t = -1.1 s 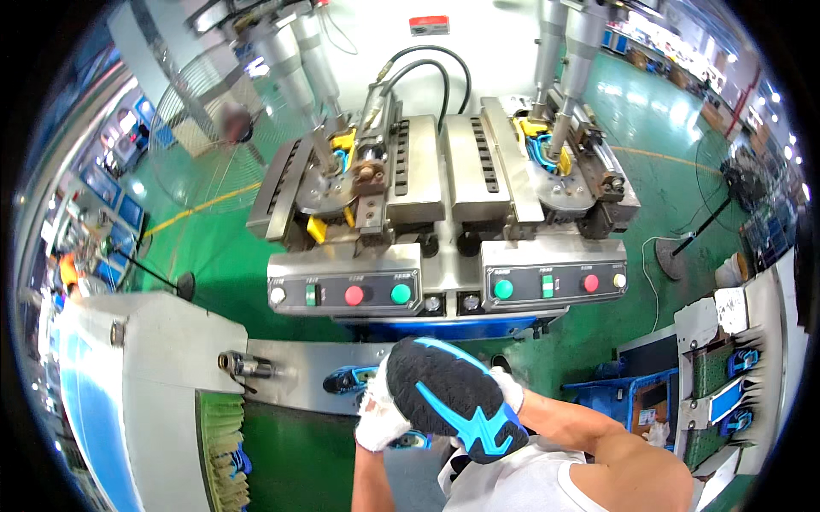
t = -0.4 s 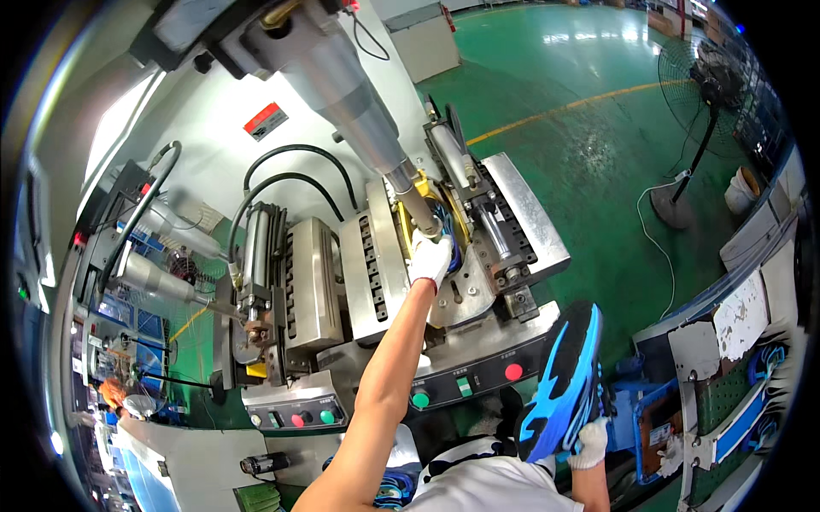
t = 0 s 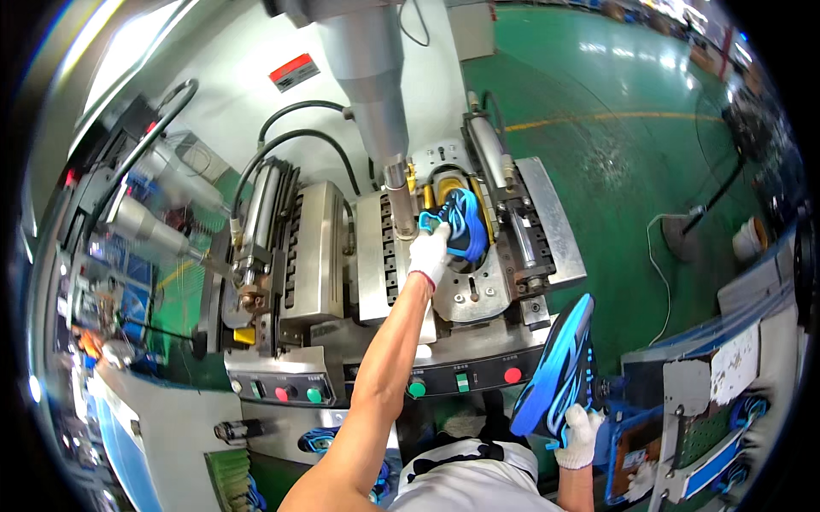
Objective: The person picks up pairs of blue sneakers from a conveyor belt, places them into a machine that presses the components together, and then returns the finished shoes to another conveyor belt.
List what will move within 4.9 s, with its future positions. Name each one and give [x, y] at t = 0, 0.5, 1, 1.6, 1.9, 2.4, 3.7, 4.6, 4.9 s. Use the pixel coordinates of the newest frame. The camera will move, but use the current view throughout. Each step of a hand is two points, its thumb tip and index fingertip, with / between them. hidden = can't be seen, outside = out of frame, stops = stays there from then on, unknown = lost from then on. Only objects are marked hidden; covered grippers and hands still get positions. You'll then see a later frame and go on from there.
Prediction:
black and blue sneaker: [557, 369] [468, 207] [454, 206] [461, 188] stops
black and blue sneaker: [461, 228] [364, 435] [351, 508] [369, 483] stops
black and blue sneaker: [320, 440] [320, 440] [320, 440] [320, 440] [335, 424] [375, 423] [345, 335] [257, 293] [314, 262]
black and blue sneaker: [257, 500] [257, 500] [257, 500] [257, 500] [257, 500] [274, 495] [358, 500] stops
black and blue sneaker: hidden hidden hidden hidden hidden hidden [239, 270] [208, 392] outside
left hand: [454, 231]/[442, 227] [359, 470]/[352, 456] [376, 502]/outside [322, 510]/[312, 510] [266, 491]/[254, 492] [276, 495]/[265, 495] [274, 305]/[270, 288] [253, 408]/[232, 398] outside
right hand: [559, 420]/[566, 410] [468, 218]/[479, 212] [447, 217]/[457, 190] [360, 439]/[348, 409] [353, 427]/[340, 412] [391, 440]/[395, 416] [363, 359]/[347, 339] [267, 284]/[264, 280] [307, 262]/[312, 257]

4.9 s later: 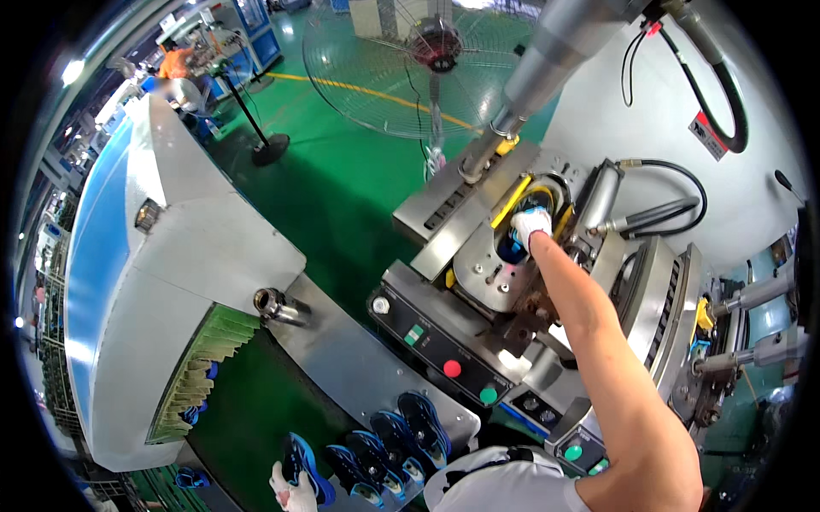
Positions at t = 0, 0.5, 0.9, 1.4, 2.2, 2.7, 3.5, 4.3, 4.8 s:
black and blue sneaker: [352, 475] [352, 475] [352, 475] [352, 475] [352, 475] [346, 458] outside outside hidden
black and blue sneaker: [305, 468] [333, 480] [329, 478] [333, 476] [338, 473] [335, 486] [494, 499] outside hidden
left hand: [304, 480]/[278, 468] [353, 487]/[332, 488] [356, 492]/[333, 494] [357, 483]/[336, 487] [363, 479]/[339, 483] [332, 495]/[321, 505] outside/[479, 491] outside [387, 443]/[383, 437]
right hand: [515, 224]/[520, 224] [527, 180]/[535, 180] [550, 184]/[552, 185] [524, 217]/[542, 212] [472, 378]/[485, 338] [357, 480]/[351, 458] outside unknown

